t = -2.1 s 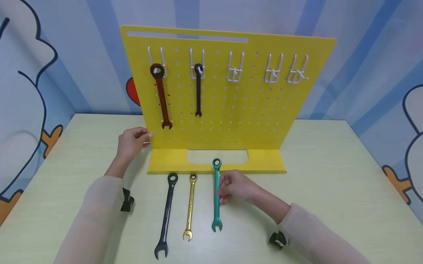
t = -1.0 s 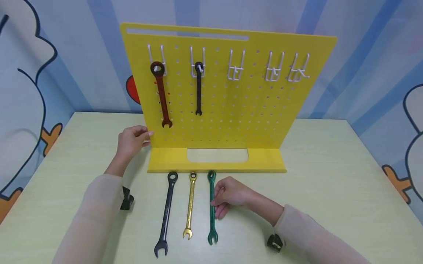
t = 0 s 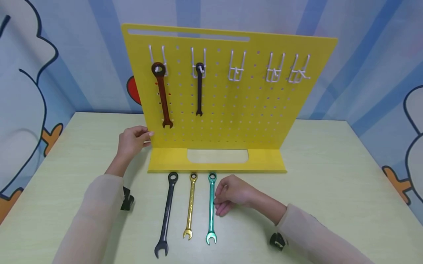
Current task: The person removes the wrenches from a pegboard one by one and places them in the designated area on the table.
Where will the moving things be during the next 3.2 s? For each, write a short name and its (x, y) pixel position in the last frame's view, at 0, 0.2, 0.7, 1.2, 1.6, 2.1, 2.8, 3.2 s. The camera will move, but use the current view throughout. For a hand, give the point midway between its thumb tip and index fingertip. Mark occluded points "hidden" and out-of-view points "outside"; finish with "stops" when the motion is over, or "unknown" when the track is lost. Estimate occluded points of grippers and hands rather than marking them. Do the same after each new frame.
right hand: (215, 195) (216, 191) (216, 179) (217, 165) (216, 156) (212, 138) (209, 115) (207, 105)

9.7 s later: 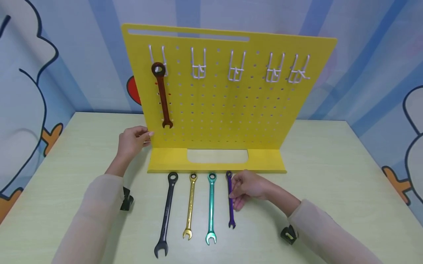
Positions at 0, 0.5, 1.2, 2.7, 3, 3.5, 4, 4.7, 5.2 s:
right hand: (229, 190) (228, 190) (229, 189) (219, 165) (213, 161) (203, 148) (194, 141) (185, 126) (175, 117)

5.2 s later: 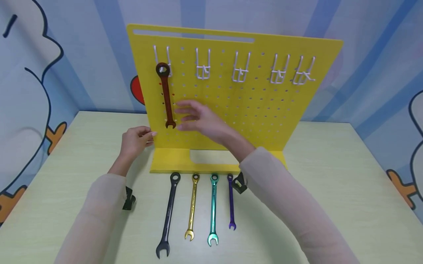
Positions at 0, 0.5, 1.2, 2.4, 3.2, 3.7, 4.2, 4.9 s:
large red wrench: (167, 96) (167, 96) (168, 103) (169, 109) (176, 113) (187, 127) (200, 144) (219, 161)
right hand: (179, 117) (174, 113) (172, 116) (173, 122) (180, 127) (191, 138) (204, 150) (220, 164)

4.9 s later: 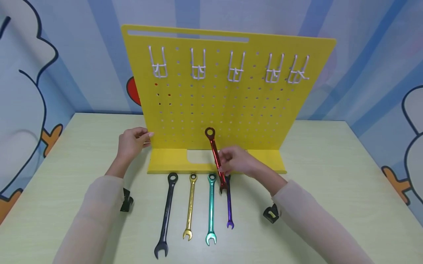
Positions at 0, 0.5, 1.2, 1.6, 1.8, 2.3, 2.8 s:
large red wrench: (217, 161) (234, 168) (247, 187) (252, 197) (253, 201) (252, 209) (252, 209)
right hand: (217, 164) (232, 170) (244, 187) (250, 196) (251, 199) (249, 206) (249, 206)

